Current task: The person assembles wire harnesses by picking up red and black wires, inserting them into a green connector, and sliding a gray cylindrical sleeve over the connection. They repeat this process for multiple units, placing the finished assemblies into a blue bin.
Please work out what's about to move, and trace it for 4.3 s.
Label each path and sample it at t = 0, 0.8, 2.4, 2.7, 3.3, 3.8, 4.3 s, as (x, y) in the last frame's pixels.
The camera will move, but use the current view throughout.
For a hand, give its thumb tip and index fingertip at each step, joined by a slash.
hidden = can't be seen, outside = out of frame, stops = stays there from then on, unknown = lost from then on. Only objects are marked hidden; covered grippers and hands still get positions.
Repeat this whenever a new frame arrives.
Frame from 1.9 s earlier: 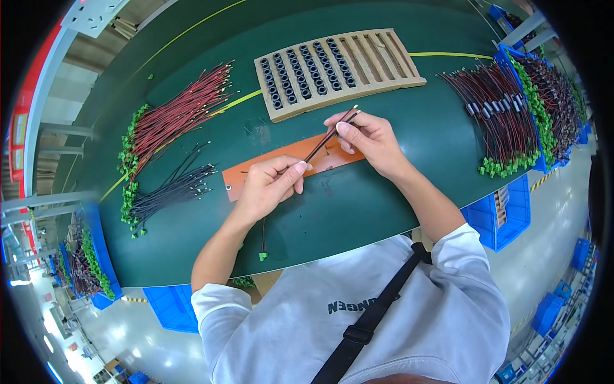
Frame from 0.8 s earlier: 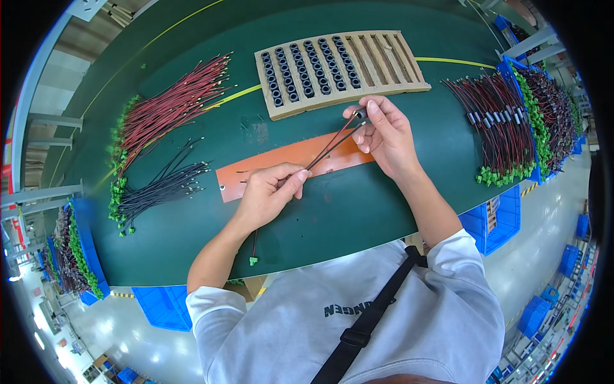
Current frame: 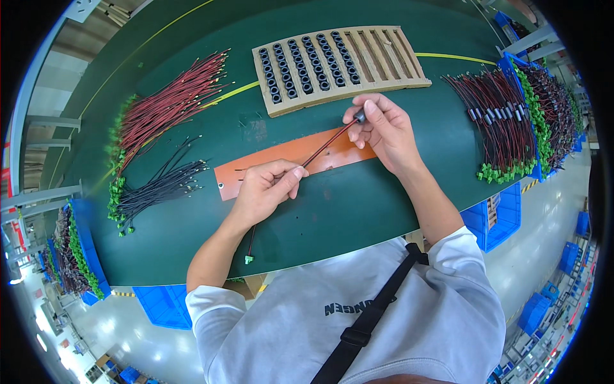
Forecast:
red and black wire pair with green connectors: (307, 163) (334, 155) (310, 152) stops
gray cylindrical sleeve: (361, 116) (305, 174) (285, 166) stops
left hand: (298, 171)/(305, 175) (291, 190)/(297, 185) (241, 176)/(233, 159) (257, 204)/(247, 189) (234, 187)/(231, 173) (237, 185)/(234, 176) (240, 184)/(236, 176)
right hand: (371, 103)/(353, 99) (315, 162)/(296, 161) (290, 159)/(279, 161) stops

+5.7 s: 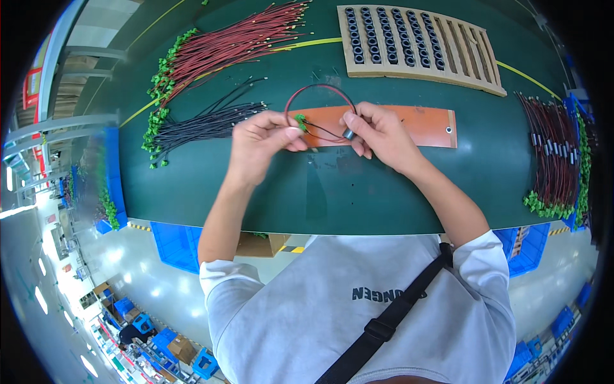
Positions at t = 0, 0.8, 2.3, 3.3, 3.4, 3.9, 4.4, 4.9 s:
red and black wire pair with green connectors: (321, 85) (328, 100) (342, 132) (392, 122) (391, 121) (391, 123) (391, 125) (382, 127)
gray cylindrical sleeve: (349, 133) (350, 129) (356, 124) (356, 123) (356, 121) (356, 122) (358, 124) (366, 128)
left hand: (293, 130)/(293, 122) (320, 147)/(309, 146) (354, 135)/(350, 120) (380, 127)/(382, 128) (379, 127)/(382, 128) (380, 127)/(383, 128) (381, 125)/(382, 130) (354, 130)/(355, 124)
right hand: (348, 117)/(346, 130) (350, 111)/(346, 123) (385, 119)/(380, 110) (408, 117)/(407, 122) (409, 117)/(406, 122) (410, 116)/(408, 124) (409, 118)/(409, 124) (413, 120)/(419, 126)

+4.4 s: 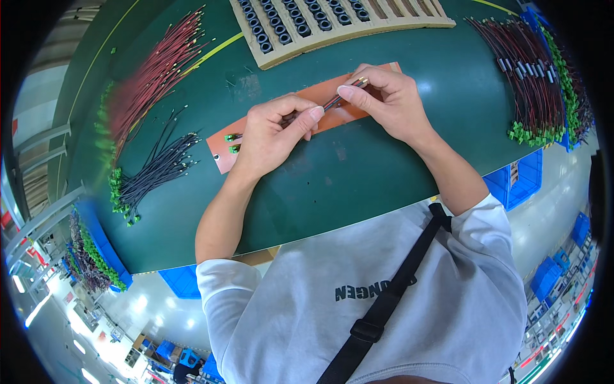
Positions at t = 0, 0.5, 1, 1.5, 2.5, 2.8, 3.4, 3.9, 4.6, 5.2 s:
red and black wire pair with green connectors: (326, 106) (316, 111) (317, 111) (317, 112) (337, 101) (340, 99) (369, 89) (375, 84) (338, 96) (328, 109)
gray cylindrical sleeve: (289, 119) (299, 119) (300, 119) (301, 119) (324, 106) (327, 106) hidden hidden (318, 103) (314, 116)
left hand: (314, 110)/(319, 113) (288, 127)/(284, 121) (290, 131)/(291, 129) (296, 125)/(285, 126) (324, 112)/(316, 98) (329, 101)/(330, 87) (364, 87)/(361, 94) (372, 87)/(365, 95) (324, 114)/(328, 88) (313, 127)/(323, 98)
right hand: (342, 91)/(346, 96) (350, 90)/(360, 93) (348, 90)/(360, 94) (347, 94)/(360, 96) (378, 81)/(392, 89) (378, 81)/(393, 88) (375, 81)/(388, 89) (373, 72)/(388, 82) (375, 74)/(397, 76) (365, 63)/(376, 73)

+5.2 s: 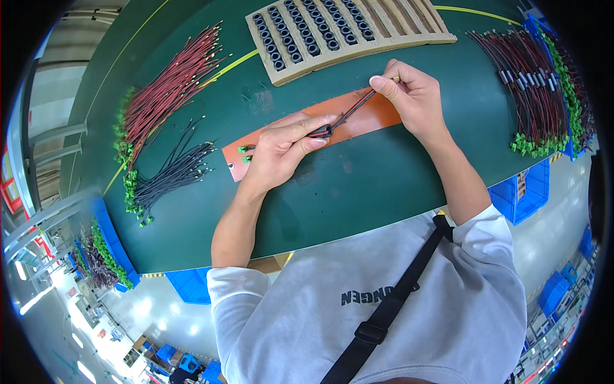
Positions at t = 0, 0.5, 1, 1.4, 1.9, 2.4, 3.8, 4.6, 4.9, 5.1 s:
red and black wire pair with green connectors: (336, 124) (337, 119) (334, 111) (330, 111) (336, 115) (337, 121) (336, 119) (341, 118) (338, 121) (335, 117)
gray cylindrical sleeve: (322, 131) (323, 125) (323, 121) (319, 118) (325, 125) (329, 130) (327, 127) (329, 127) (328, 127) (324, 123)
left hand: (321, 141)/(331, 113) (327, 137)/(331, 117) (322, 131)/(325, 111) (317, 127)/(323, 103) (329, 130)/(330, 105) (330, 133)/(329, 116) (330, 135)/(332, 118) (332, 136)/(332, 109) (331, 137)/(331, 111) (330, 130)/(330, 107)
right hand: (370, 81)/(381, 90) (373, 88)/(387, 92) (358, 82)/(347, 87) (366, 73)/(351, 87) (368, 76)/(354, 91) (362, 77)/(360, 97) (377, 64)/(364, 77) (374, 73)/(355, 85) (375, 74)/(358, 87) (378, 76)/(357, 81)

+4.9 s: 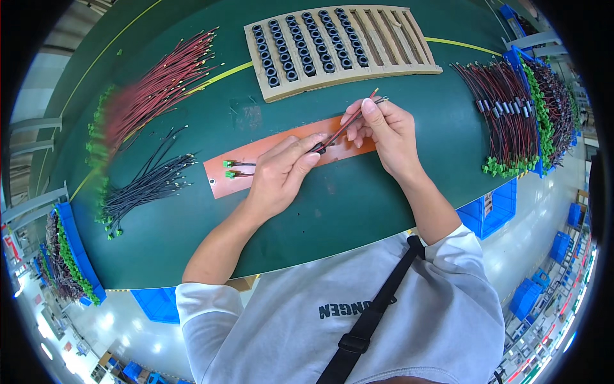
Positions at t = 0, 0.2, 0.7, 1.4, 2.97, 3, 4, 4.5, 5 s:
red and black wire pair with green connectors: (327, 143) (325, 139) (331, 144) (330, 144) (535, 115) (541, 112) hidden hidden hidden
gray cylindrical sleeve: (317, 149) (313, 145) (319, 151) (317, 151) (536, 114) (543, 114) hidden hidden hidden
gray cylindrical sleeve: hidden hidden hidden hidden hidden hidden hidden (382, 59) (389, 40)
left hand: (320, 158)/(321, 133) (319, 152)/(320, 129) (321, 160)/(322, 144) (319, 159)/(324, 139) (334, 196)/(339, 188) (339, 198)/(342, 191) (345, 200)/(349, 195) (287, 208)/(288, 203) (132, 137)/(133, 127)
right hand: (368, 101)/(349, 112) (372, 103)/(350, 106) (373, 101)/(350, 113) (377, 100)/(354, 117) (518, 132)/(514, 126) (533, 125)/(532, 121) (506, 87)/(507, 82) (365, 59)/(378, 55) (395, 39)/(392, 36)

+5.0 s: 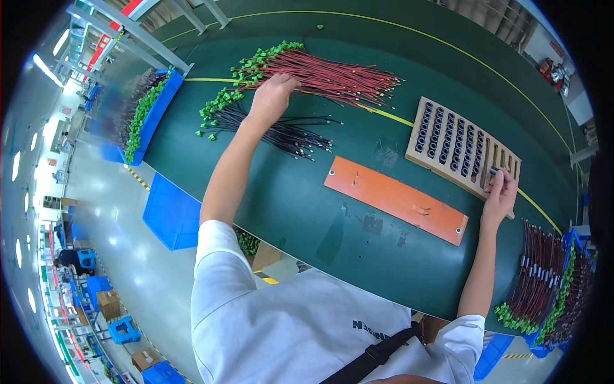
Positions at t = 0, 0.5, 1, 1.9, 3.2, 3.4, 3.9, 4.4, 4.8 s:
gray cylindrical sleeve: (495, 172) (489, 172) (486, 170) (483, 170) (482, 171) (484, 171) (488, 170) hidden hidden
red and black wire pair with green connectors: hidden (314, 63) (272, 102) (247, 120) (203, 61) (192, 45) (231, 28) (408, 213) (404, 225)
left hand: (291, 91)/(298, 86) (305, 68)/(308, 65) (250, 98)/(256, 91) (236, 114)/(240, 110) (203, 56)/(204, 54) (195, 43)/(195, 40) (231, 34)/(237, 33) (387, 206)/(394, 199) (399, 229)/(402, 224)
right hand: (500, 174)/(499, 170) (495, 173)/(494, 170) (491, 172)/(491, 168) (489, 171)/(489, 168) (489, 172)/(489, 169) (491, 172)/(490, 169) (496, 172)/(494, 168) (416, 226)/(401, 206) (428, 218)/(418, 210)

